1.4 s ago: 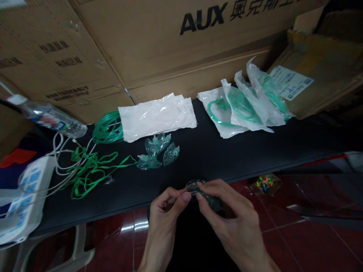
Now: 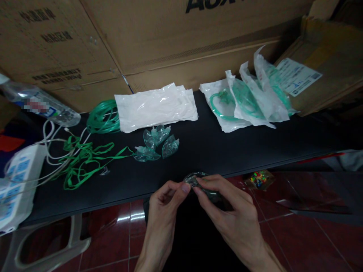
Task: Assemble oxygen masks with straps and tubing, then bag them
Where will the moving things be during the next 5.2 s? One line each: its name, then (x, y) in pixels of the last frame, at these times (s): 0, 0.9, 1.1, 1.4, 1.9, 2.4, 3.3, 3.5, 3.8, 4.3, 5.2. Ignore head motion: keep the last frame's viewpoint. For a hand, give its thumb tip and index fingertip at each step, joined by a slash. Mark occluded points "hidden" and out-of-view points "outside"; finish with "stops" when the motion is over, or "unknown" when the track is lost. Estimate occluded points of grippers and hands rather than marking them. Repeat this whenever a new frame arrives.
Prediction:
clear green oxygen mask: (202, 186) (203, 181) (204, 181) (204, 179) (203, 182) (203, 182) (198, 185) (198, 186) (198, 184) (195, 185) (193, 191)
left hand: (188, 184)/(188, 192) (189, 182)/(187, 187) (191, 183)/(189, 187) (191, 181)/(189, 184) (189, 181)/(188, 185) (190, 181)/(190, 185) (187, 186)/(183, 183) (188, 188)/(184, 187) (191, 189)/(184, 186) (187, 188)/(181, 187) (189, 196)/(182, 198)
right hand: (199, 192)/(195, 189) (202, 185)/(196, 176) (202, 184)/(197, 178) (203, 184)/(197, 171) (200, 184)/(199, 177) (200, 184)/(195, 179) (199, 190)/(197, 178) (201, 191)/(198, 179) (199, 189)/(196, 182) (196, 192)/(193, 186) (193, 197)/(189, 189)

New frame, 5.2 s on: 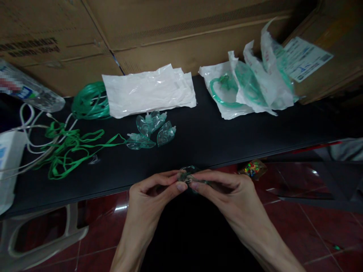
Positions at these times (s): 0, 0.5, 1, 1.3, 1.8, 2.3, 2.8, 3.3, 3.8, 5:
clear green oxygen mask: (190, 178) (190, 182) (188, 184) (188, 186) (186, 187) (186, 184) (188, 188) (186, 191) (187, 192) (184, 196)
left hand: (186, 183)/(178, 185) (184, 185)/(177, 188) (181, 191)/(180, 194) (181, 192)/(179, 194) (178, 196)/(177, 198) (181, 196)/(177, 187) (188, 198)/(181, 189) (177, 194)/(179, 191) (178, 198)/(179, 191) (179, 198)/(177, 192)
right hand: (190, 184)/(186, 175) (189, 190)/(188, 184) (187, 198)/(187, 187) (187, 198)/(187, 190) (184, 199)/(182, 195) (183, 197)/(184, 189) (188, 202)/(185, 193) (186, 206)/(181, 197) (186, 207)/(184, 198) (177, 217)/(183, 206)

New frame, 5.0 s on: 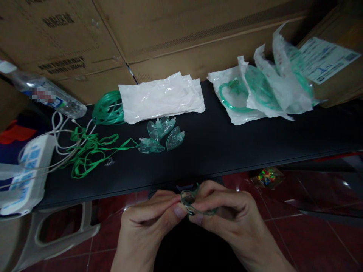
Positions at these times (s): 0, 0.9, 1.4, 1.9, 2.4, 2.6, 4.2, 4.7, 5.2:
clear green oxygen mask: (194, 202) (203, 212) (205, 217) (201, 204) (196, 256) outside hidden hidden (191, 144)
green elastic strap: (108, 149) (108, 149) (108, 149) (108, 149) (108, 149) (108, 149) (108, 149) (110, 151) (94, 139)
left hand: (188, 203)/(187, 197) (189, 218)/(192, 222) (196, 220)/(196, 221) (199, 215)/(193, 198) (199, 257)/(195, 236) outside/(190, 266) (177, 205)/(184, 193) (112, 158)/(120, 151) (57, 122)/(67, 127)
right hand: (187, 222)/(194, 212) (199, 231)/(203, 225) (203, 239)/(210, 231) (203, 218)/(202, 221) outside outside unknown

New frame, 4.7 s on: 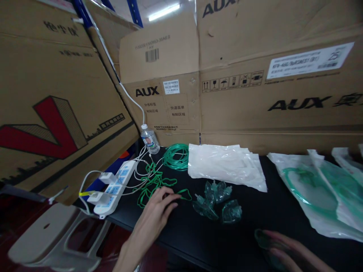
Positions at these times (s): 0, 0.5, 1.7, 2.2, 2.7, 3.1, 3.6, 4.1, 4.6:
clear green oxygen mask: hidden (256, 230) (297, 245) (299, 237) (293, 240) (278, 241) (276, 237) (275, 241) (278, 246)
green elastic strap: (169, 191) (166, 179) (248, 221) (223, 166) (229, 225) (214, 197) (212, 195) (210, 202) (211, 205)
left hand: (177, 204)/(183, 200) (165, 169)/(165, 171) (247, 175)/(250, 180) (267, 136)/(254, 150) (268, 198)/(266, 209) (278, 221)/(268, 237) (275, 219)/(262, 230) (281, 249)/(280, 244) (279, 259)/(283, 265)

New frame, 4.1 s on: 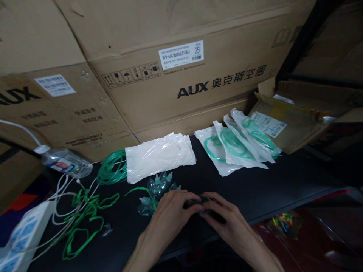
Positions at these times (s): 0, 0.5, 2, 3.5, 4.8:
clear green oxygen mask: (200, 203) (201, 206) (201, 244) (199, 223) (185, 218)
green elastic strap: (153, 201) (154, 203) (160, 215) (167, 219) (165, 219)
left hand: (201, 208)/(202, 203) (200, 217)/(205, 218) (200, 245)/(206, 253) (196, 239)/(197, 238) (183, 233)/(188, 228)
right hand: (205, 214)/(199, 210) (207, 214)/(202, 215) (213, 255)/(202, 258) (212, 233)/(211, 233) (205, 234)/(212, 248)

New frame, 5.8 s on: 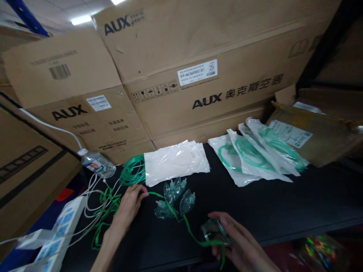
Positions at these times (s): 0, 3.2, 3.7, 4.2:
clear green oxygen mask: (214, 232) outside outside (219, 263)
green elastic strap: (185, 219) outside outside outside
right hand: (222, 216)/(209, 218) outside outside outside

